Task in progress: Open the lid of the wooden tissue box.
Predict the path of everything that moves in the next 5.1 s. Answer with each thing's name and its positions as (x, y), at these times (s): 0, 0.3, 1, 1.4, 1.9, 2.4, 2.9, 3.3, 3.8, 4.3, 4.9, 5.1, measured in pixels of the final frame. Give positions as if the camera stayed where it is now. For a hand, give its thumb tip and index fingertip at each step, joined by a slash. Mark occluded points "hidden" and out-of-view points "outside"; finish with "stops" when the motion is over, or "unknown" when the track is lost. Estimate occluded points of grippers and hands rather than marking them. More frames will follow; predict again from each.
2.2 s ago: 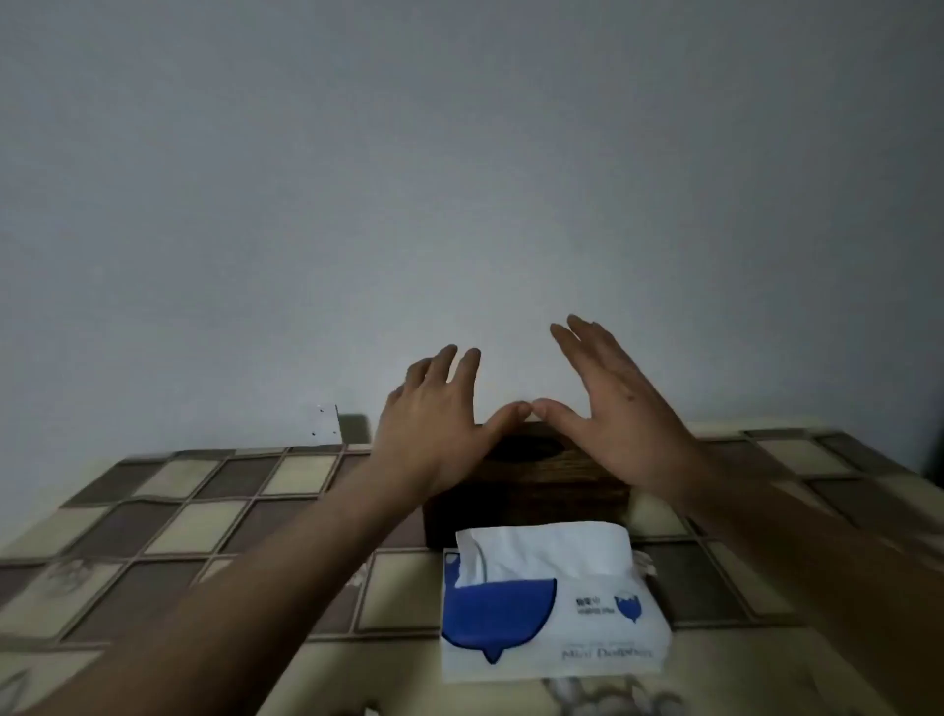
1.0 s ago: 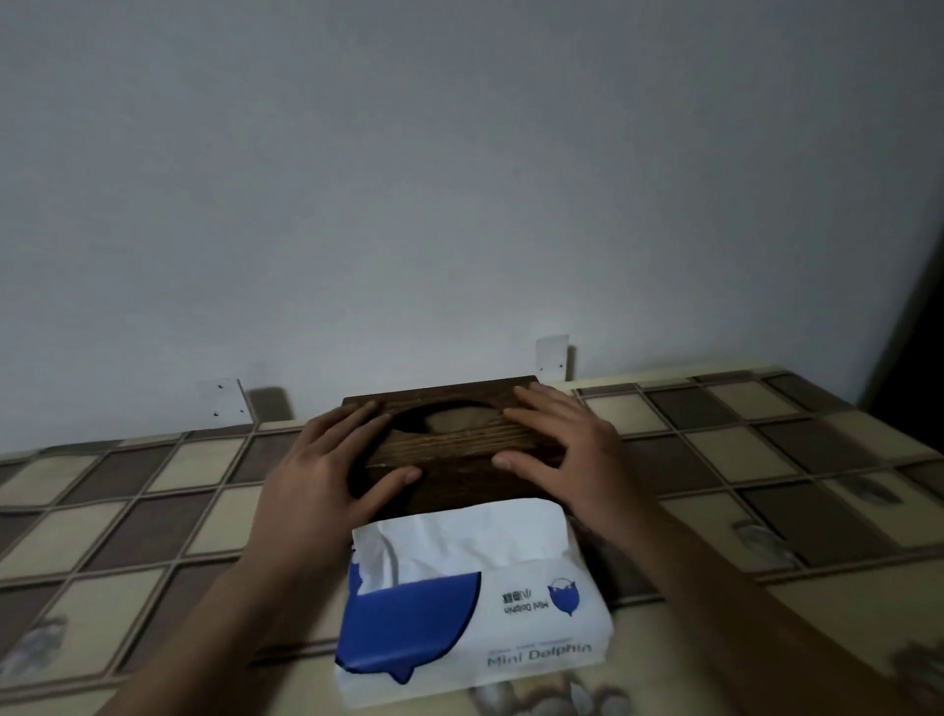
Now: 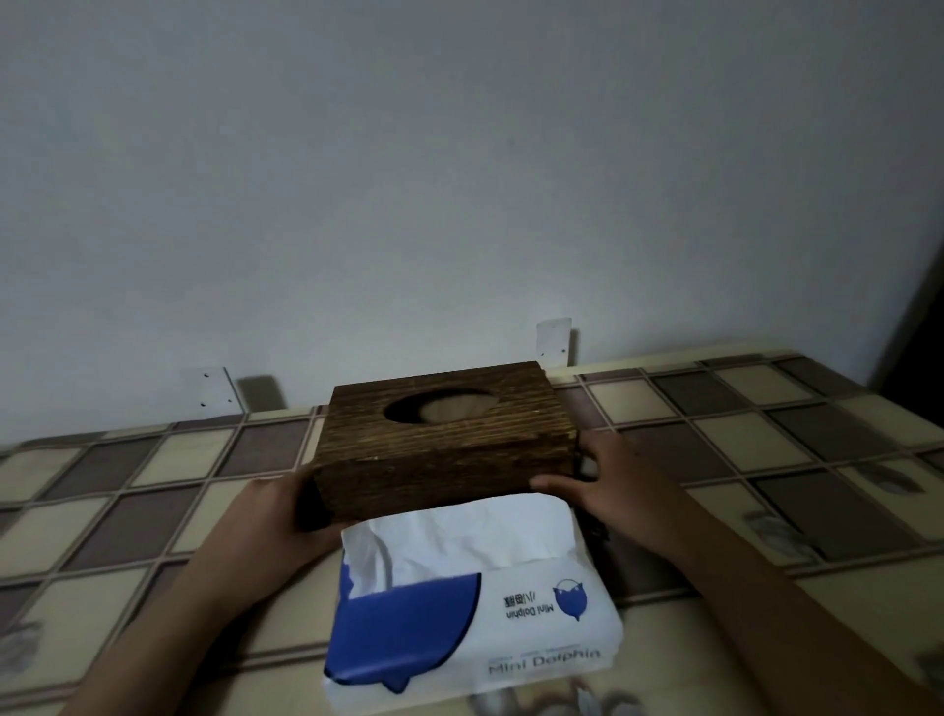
wooden tissue box: (444, 443) (446, 435) (438, 387) (446, 390) (439, 409) (436, 414) (436, 416) (436, 418) (437, 403) (435, 384) (430, 416) (429, 429)
wooden sliding lid: hidden hidden hidden (454, 441) (444, 443) (440, 441) (440, 441) (440, 441) (438, 411) (436, 384) (427, 396) (426, 401)
left hand: (342, 533)/(344, 507) (370, 503)/(355, 492) (335, 434)/(324, 410) (331, 452)/(337, 423) (323, 442)/(330, 418) (328, 439)/(331, 408) (341, 461)/(341, 420) (346, 482)/(355, 479) (327, 451)/(339, 433) (314, 426)/(334, 416) (306, 418)/(332, 432) (307, 417)/(334, 441)
right hand: (525, 483)/(528, 458) (535, 464)/(533, 431) (534, 430)/(539, 389) (555, 410)/(549, 402) (549, 410)/(552, 443) (546, 412)/(545, 439) (539, 435)/(538, 438) (538, 451)/(552, 484) (543, 424)/(535, 442) (555, 396)/(549, 430) (556, 396)/(553, 446) (554, 396)/(547, 446)

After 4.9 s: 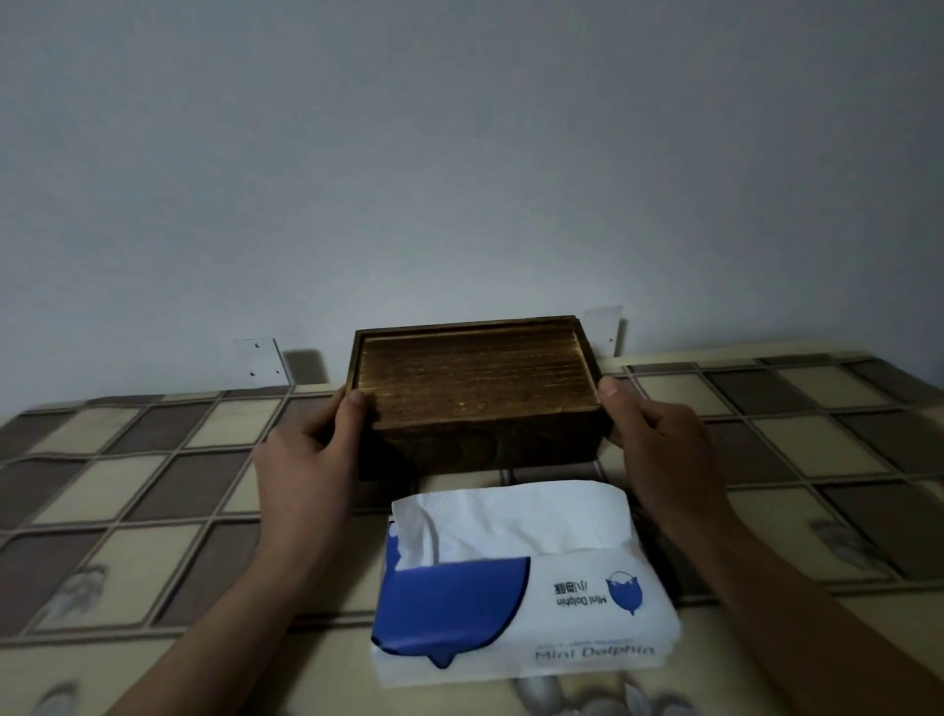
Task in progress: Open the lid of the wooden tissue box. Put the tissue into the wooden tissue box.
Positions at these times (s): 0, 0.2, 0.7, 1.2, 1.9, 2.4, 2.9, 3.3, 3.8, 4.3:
wooden tissue box: (476, 396) (475, 408) (475, 418) (477, 420) (462, 417) stops
wooden sliding lid: (474, 375) (472, 380) (471, 387) (473, 386) (434, 384) (449, 385) (460, 382) (495, 385) (535, 380) (579, 376)
left hand: (355, 389)/(381, 404) (357, 388)/(382, 414) (357, 393)/(375, 410) (358, 378)/(361, 362) (598, 422)/(557, 336) (604, 420)/(557, 339) (608, 415)/(560, 338) (612, 408)/(569, 338) (609, 399)/(569, 340) (613, 399)/(572, 338)
right hand: (611, 382)/(602, 435) (610, 381)/(595, 435) (592, 382)/(601, 453) (605, 373)/(595, 425) (563, 377)/(553, 382) (566, 374)/(558, 383) (581, 376)/(568, 381) (599, 374)/(585, 368) (623, 368)/(625, 357) (658, 362)/(655, 362)

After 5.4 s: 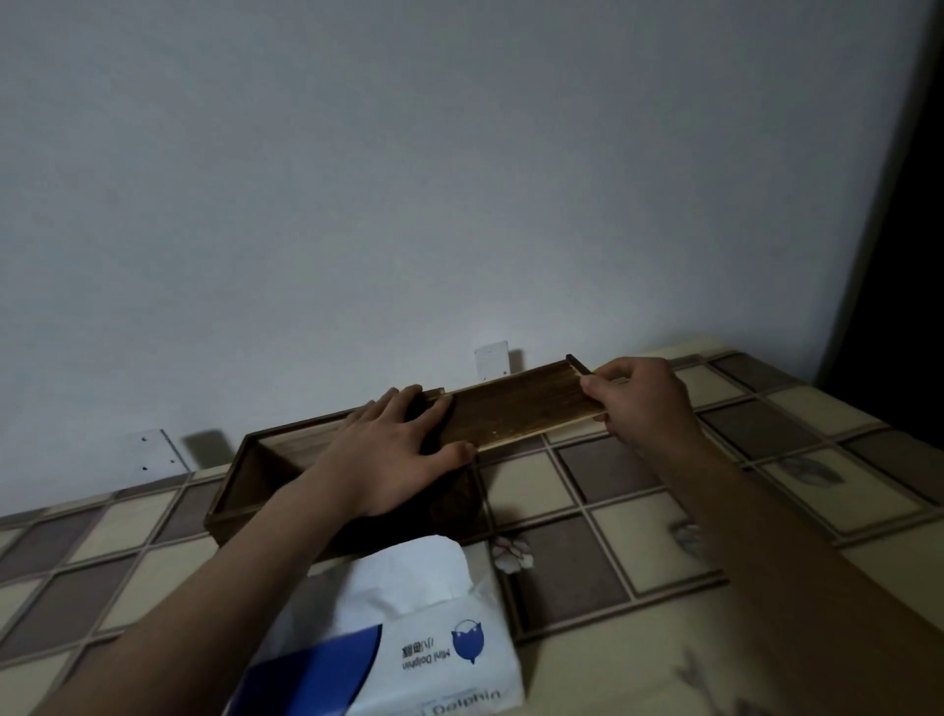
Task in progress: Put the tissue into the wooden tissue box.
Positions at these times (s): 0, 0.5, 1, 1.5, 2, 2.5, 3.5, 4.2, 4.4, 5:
wooden sliding lid: (491, 412) (520, 406) (553, 401) (580, 426) (580, 442) (582, 444) (592, 445) (581, 460) stops
blue and white tissue pack: (385, 644) (385, 644) (385, 644) (385, 644) (385, 644) (385, 644) (385, 644) (385, 644) (385, 644) (414, 613)
left hand: (469, 443)/(452, 387) (493, 449)/(457, 388) (524, 442)/(477, 386) (559, 464)/(520, 448) (550, 466)/(533, 460) (536, 469)/(541, 470) (567, 459)/(546, 476) (452, 424)/(458, 454) (389, 490)/(395, 519) outside/(256, 569)
right hand: (582, 375)/(586, 385) (606, 370)/(610, 380) (640, 368)/(639, 379) (665, 397)/(662, 404) (663, 406)/(665, 410) (674, 407)/(688, 415) (683, 412)/(684, 423) (563, 417)/(555, 411) (493, 494)/(496, 468) outside/(450, 538)

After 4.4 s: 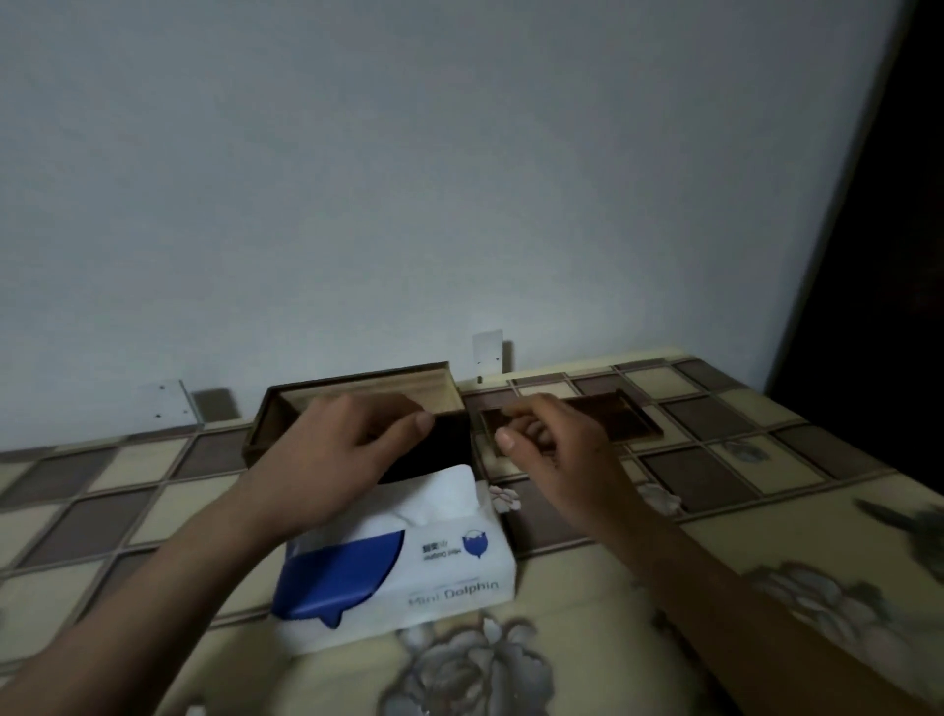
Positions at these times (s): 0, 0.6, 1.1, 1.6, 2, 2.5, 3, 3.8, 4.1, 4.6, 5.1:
blue and white tissue pack: (397, 561) (417, 540) (416, 537) (388, 469) (372, 401) (375, 375) (365, 364) (365, 362) (368, 354) (358, 352) (359, 353)
left hand: (430, 410)/(424, 442) (309, 636)/(303, 476) (311, 651)/(303, 502) (273, 570)/(245, 440) (274, 464)/(245, 363) (296, 408)/(267, 347) (300, 405)/(264, 343) (300, 408)/(271, 371) (290, 400)/(276, 371) (269, 394)/(270, 372) (267, 395)/(267, 372)
right hand: (501, 430)/(501, 416) (441, 595)/(457, 473) (451, 600)/(459, 473) (424, 528)/(431, 400) (405, 439)/(417, 338) (401, 419)/(428, 323) (387, 400)/(425, 324) (411, 388)/(428, 331) (414, 372)/(435, 327) (430, 366)/(430, 335) (438, 362)/(440, 347)

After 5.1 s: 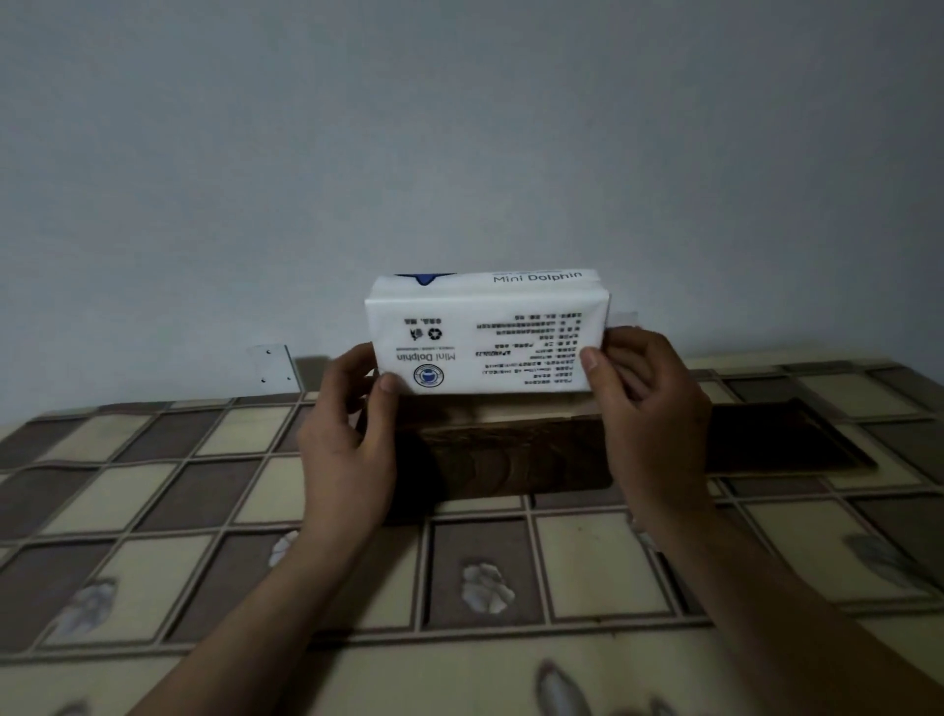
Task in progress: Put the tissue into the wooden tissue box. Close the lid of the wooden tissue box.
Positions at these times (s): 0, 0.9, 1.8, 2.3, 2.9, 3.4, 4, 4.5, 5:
wooden sliding lid: (754, 438) (754, 438) (754, 438) (754, 438) (754, 438) (754, 438) (754, 438) (754, 438) (734, 435)
blue and white tissue pack: (487, 334) (486, 349) (486, 367) (486, 379) (481, 405) (473, 405) stops
left hand: (385, 378)/(386, 350) (408, 402)/(388, 349) (415, 411)/(401, 367) (409, 413)/(406, 392) (449, 421)/(429, 449) (477, 432)/(439, 456) (584, 424)/(547, 401) (758, 498)/(717, 465) (747, 506)/(710, 484)
right hand: (593, 353)/(596, 334) (551, 385)/(576, 332) (553, 399)/(571, 350) (554, 402)/(561, 372) (530, 403)/(547, 427) (529, 407)/(548, 424) (632, 376)/(631, 375) (827, 410)/(831, 408) (829, 419)/(870, 424)

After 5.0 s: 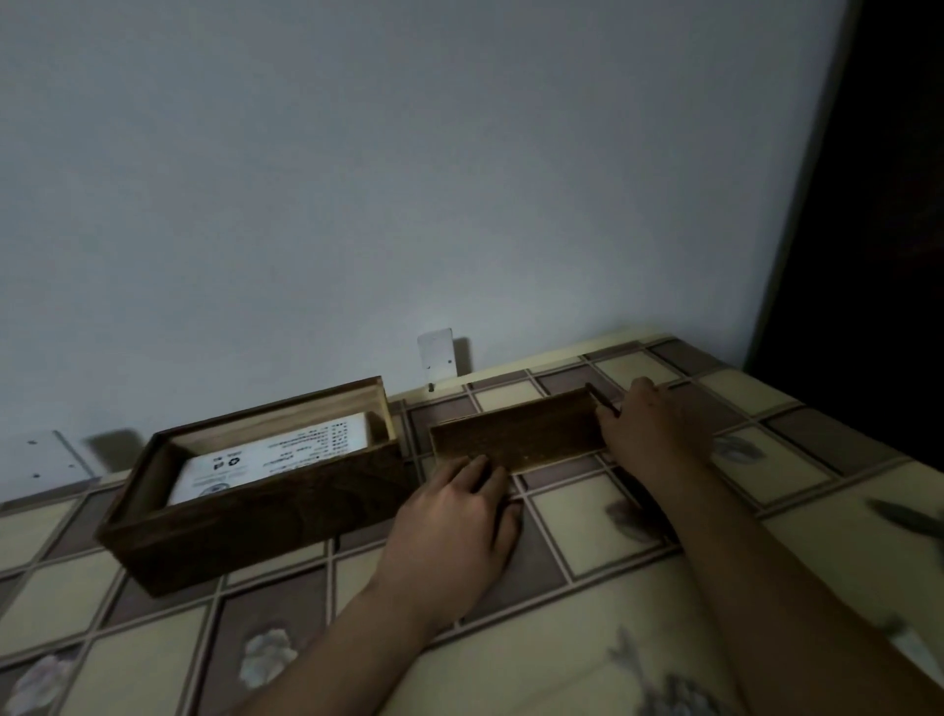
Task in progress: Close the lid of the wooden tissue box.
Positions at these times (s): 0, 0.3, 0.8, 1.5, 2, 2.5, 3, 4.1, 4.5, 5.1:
wooden sliding lid: (521, 434) (522, 435) (528, 417) (508, 373) (492, 389) (487, 394) (485, 393) (465, 394) (454, 396) (438, 398)
left hand: (518, 502)/(504, 484) (517, 501)/(506, 481) (519, 509)/(502, 467) (438, 478)/(430, 410) (412, 485)/(404, 430) (407, 488)/(403, 432) (406, 488)/(404, 432) (386, 482)/(377, 440) (373, 492)/(366, 447) (351, 500)/(342, 453)
right hand: (602, 401)/(635, 398) (619, 406)/(635, 400) (607, 385)/(617, 381) (600, 359)/(607, 365) (585, 369)/(591, 373) (581, 372)/(585, 374) (578, 366)/(579, 369) (558, 367)/(559, 361) (551, 372)/(547, 366) (539, 377)/(536, 368)

